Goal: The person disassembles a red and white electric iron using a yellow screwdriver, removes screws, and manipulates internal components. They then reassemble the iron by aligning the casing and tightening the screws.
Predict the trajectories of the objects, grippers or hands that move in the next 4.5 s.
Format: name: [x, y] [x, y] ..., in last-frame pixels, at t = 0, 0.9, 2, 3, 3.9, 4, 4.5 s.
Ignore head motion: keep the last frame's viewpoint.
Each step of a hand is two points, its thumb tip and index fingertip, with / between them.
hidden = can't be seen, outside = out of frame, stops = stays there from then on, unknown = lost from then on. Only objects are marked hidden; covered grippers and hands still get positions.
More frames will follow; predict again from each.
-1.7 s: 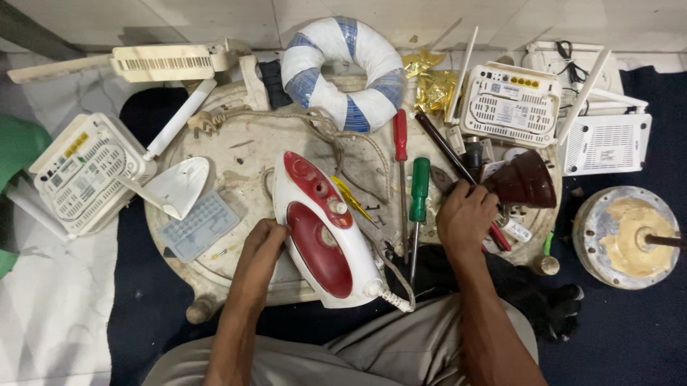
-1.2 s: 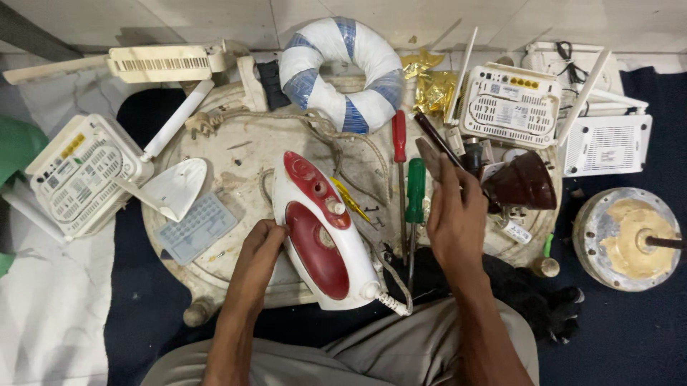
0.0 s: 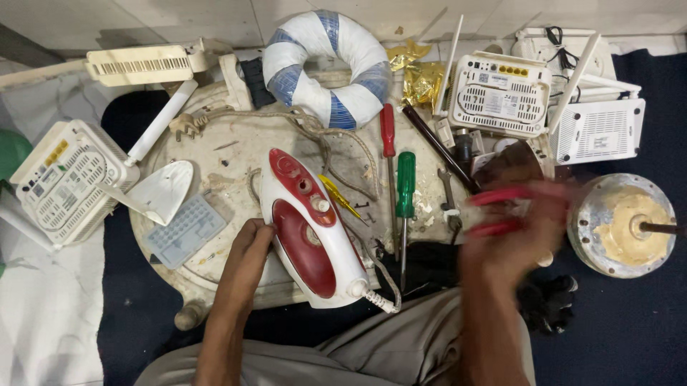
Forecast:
red and white electric iron: [313, 228] [315, 229] [301, 232] [305, 235] [304, 244] [306, 246] [313, 248]
left hand: [270, 226]/[278, 233] [277, 221]/[281, 230] [258, 210]/[269, 199] [291, 228]/[277, 212] [292, 251]/[282, 202] [296, 254]/[289, 210] [303, 249]/[297, 218]
right hand: [555, 194]/[538, 177] [321, 217]/[324, 174] [309, 225]/[315, 182] [333, 209]/[327, 203] [339, 217]/[324, 213] [339, 221]/[323, 217] [349, 219]/[358, 200]

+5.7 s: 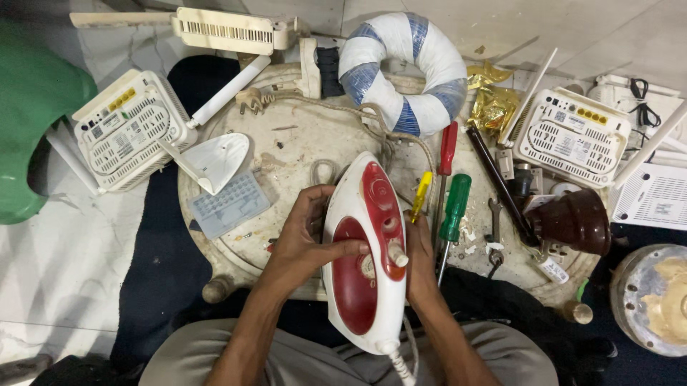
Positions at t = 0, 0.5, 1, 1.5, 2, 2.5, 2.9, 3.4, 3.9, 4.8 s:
red and white electric iron: [365, 255] [365, 259] [359, 235] [362, 221] [344, 224] [357, 216] [360, 217] [362, 223] [370, 220] [361, 225]
yellow tester screwdriver: [421, 197] [436, 206] [437, 193] [437, 188] [443, 188] [457, 185] [458, 181] [466, 177] [458, 172] [437, 167]
left hand: [363, 251]/[340, 193] [358, 262]/[345, 194] [349, 243]/[338, 174] [375, 271]/[344, 227] [331, 256]/[317, 207] [341, 247]/[327, 201] [341, 247]/[329, 196] [349, 250]/[331, 224] [375, 246]/[340, 195] [375, 231]/[349, 196]
right hand: [410, 221]/[399, 212] [413, 222]/[400, 216] [386, 252]/[412, 225] [385, 242]/[414, 222] [393, 216]/[421, 218] [405, 209]/[432, 215] [408, 206]/[434, 214] [423, 199]/[440, 211] [415, 195]/[438, 204] [390, 211]/[422, 211]

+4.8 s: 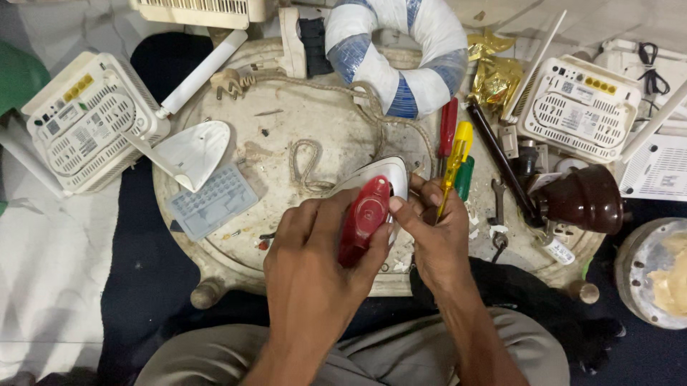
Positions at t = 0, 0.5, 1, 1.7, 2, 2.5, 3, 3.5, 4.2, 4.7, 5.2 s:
red and white electric iron: [365, 223] [357, 229] [357, 247] [364, 241] [360, 241] [359, 247] stops
yellow tester screwdriver: [457, 159] [453, 160] [459, 174] [460, 156] [453, 155] [443, 147] [450, 151] [421, 216] [416, 212] stops
left hand: [384, 233]/[353, 193] [375, 231]/[340, 207] [382, 230]/[356, 186] [382, 216]/[360, 210] [385, 216]/[365, 203] [378, 211]/[364, 204] [375, 210]/[365, 205] [360, 200]/[349, 206] [361, 199]/[353, 200] stops
right hand: [395, 204]/[430, 202] [392, 214]/[428, 205] [398, 204]/[431, 201] [400, 197]/[430, 198] [399, 199]/[425, 199] [392, 195]/[417, 197] [435, 183]/[424, 204] [405, 241]/[411, 242] [446, 199]/[450, 188] [432, 185]/[434, 168] [473, 162]/[469, 157]

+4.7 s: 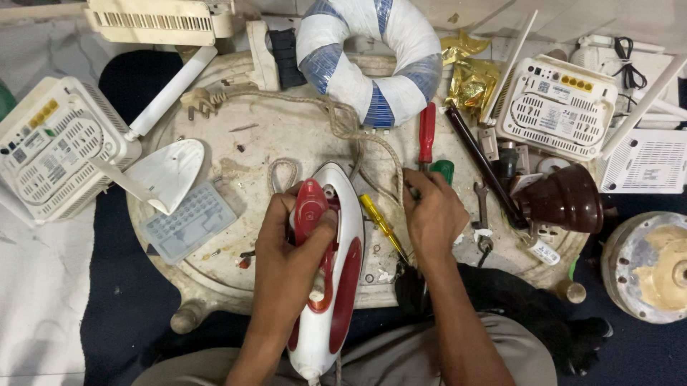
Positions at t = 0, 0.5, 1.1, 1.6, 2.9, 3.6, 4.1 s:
small metal screw: hidden hidden [412, 193] [361, 202] [362, 208] [361, 210] hidden
left hand: [330, 218]/[323, 213] [331, 215]/[323, 210] [337, 219]/[325, 206] [345, 228]/[324, 202] [361, 244]/[337, 222] [358, 242]/[318, 214] [340, 232]/[316, 213]
right hand: [407, 189]/[408, 172] [444, 167]/[441, 161] [429, 202]/[429, 189] [371, 216]/[385, 186] [364, 221]/[372, 192] [365, 223]/[368, 209] [379, 209]/[372, 200]

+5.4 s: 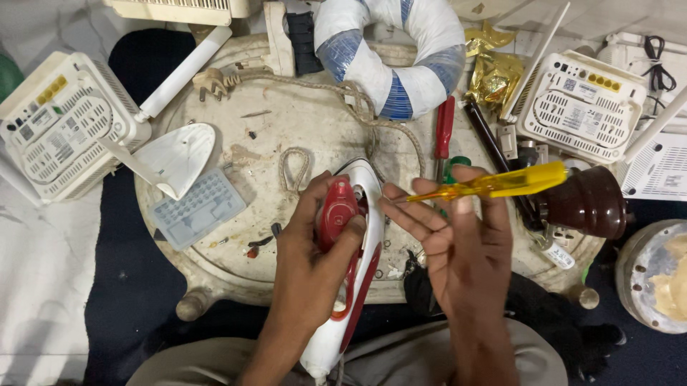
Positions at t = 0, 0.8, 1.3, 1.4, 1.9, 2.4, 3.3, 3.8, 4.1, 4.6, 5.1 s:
red and white electric iron: [343, 266] [344, 267] [343, 267] [344, 267] [340, 270] [340, 275] [362, 275] [367, 277] [364, 279] stops
yellow tester screwdriver: [494, 186] [434, 206] [404, 230] [392, 246] [370, 271] [359, 264] [381, 247] [382, 250] [377, 254] [369, 256] [361, 250]
left hand: [359, 221]/[345, 183] [355, 225]/[341, 176] [356, 225]/[340, 177] [356, 224]/[341, 178] [345, 226]/[342, 179] [322, 213]/[329, 174] [385, 270]/[377, 248] [362, 257]/[367, 220] [365, 247]/[361, 225] [380, 251]/[363, 226] [380, 269]/[370, 241]
right hand: [464, 201]/[453, 172] [408, 213]/[401, 187] [387, 227]/[380, 202] [378, 232]/[372, 215] [359, 236]/[353, 224] [364, 234]/[346, 221] [368, 221]/[407, 158] [371, 215]/[380, 162] [360, 222]/[374, 164] stops

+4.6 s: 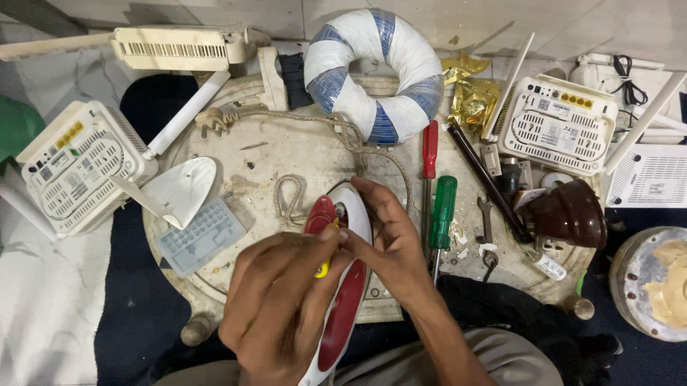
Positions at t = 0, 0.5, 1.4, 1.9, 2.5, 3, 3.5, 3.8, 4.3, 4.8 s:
red and white electric iron: [339, 281] [340, 280] [333, 278] [334, 278] [336, 278] [335, 277] [336, 273] [334, 271] [334, 267] [327, 271]
yellow tester screwdriver: [326, 252] [325, 251] [326, 228] [326, 244] [327, 244] [329, 244] [327, 234] [326, 224] [320, 243] [325, 237]
left hand: [348, 254]/[328, 231] [352, 271]/[338, 245] [333, 259]/[321, 234] [349, 266]/[330, 242] [330, 255]/[336, 220] [337, 254]/[322, 234] [326, 260]/[331, 232] [336, 260]/[332, 234] [340, 253]/[329, 244] [329, 254]/[321, 226]

